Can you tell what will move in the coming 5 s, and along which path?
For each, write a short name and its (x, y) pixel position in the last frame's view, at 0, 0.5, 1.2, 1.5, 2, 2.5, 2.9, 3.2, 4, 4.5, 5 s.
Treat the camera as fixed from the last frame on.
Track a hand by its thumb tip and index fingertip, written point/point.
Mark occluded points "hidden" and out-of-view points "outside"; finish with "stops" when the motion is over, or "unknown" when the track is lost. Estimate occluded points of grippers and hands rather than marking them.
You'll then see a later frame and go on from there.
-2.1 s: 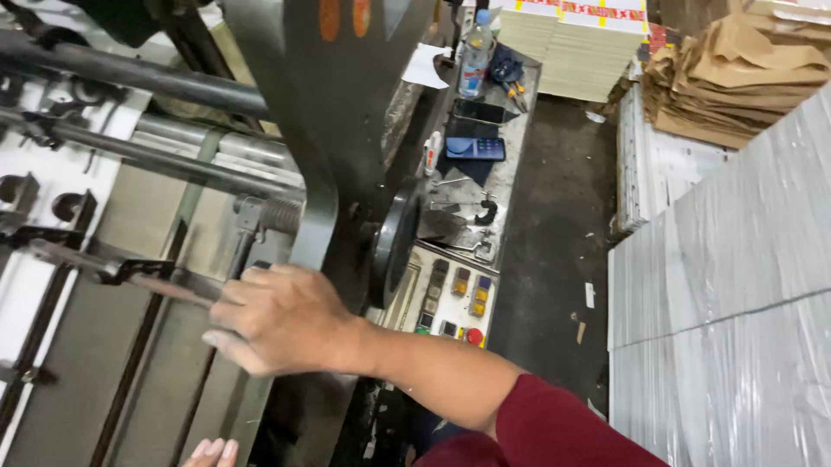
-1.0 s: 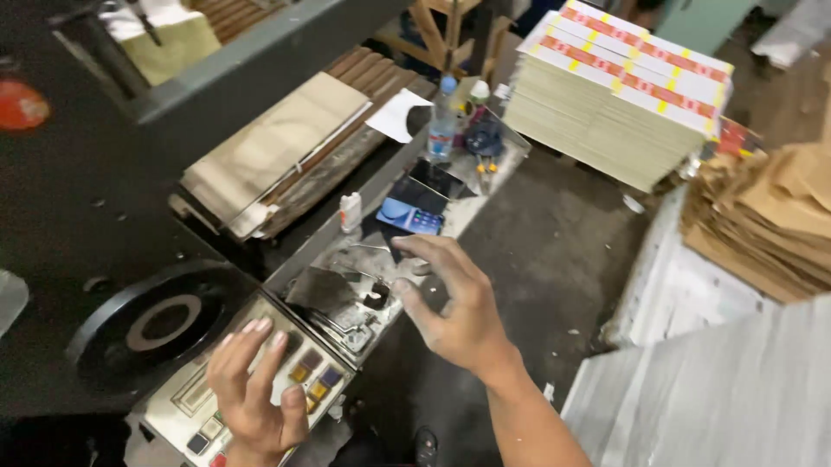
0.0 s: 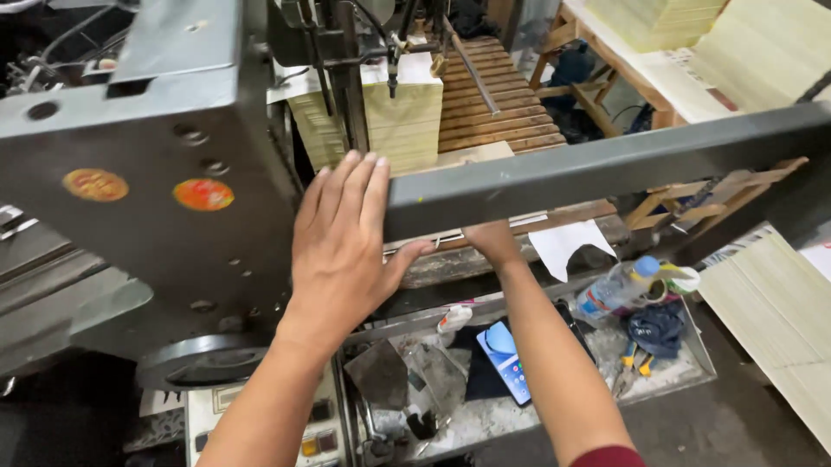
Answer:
left hand: (428, 244)/(385, 161) (428, 231)/(391, 166) (412, 244)/(375, 185) (411, 247)/(371, 187) (418, 235)/(378, 179) (418, 233)/(375, 179) (422, 229)/(379, 176) stops
right hand: (458, 205)/(464, 185) (444, 116)/(454, 105) (441, 93)/(444, 91) (441, 91)/(442, 90) (436, 92)/(442, 89) (439, 88)/(442, 87) (439, 89)/(442, 87) (435, 88)/(443, 85) stops

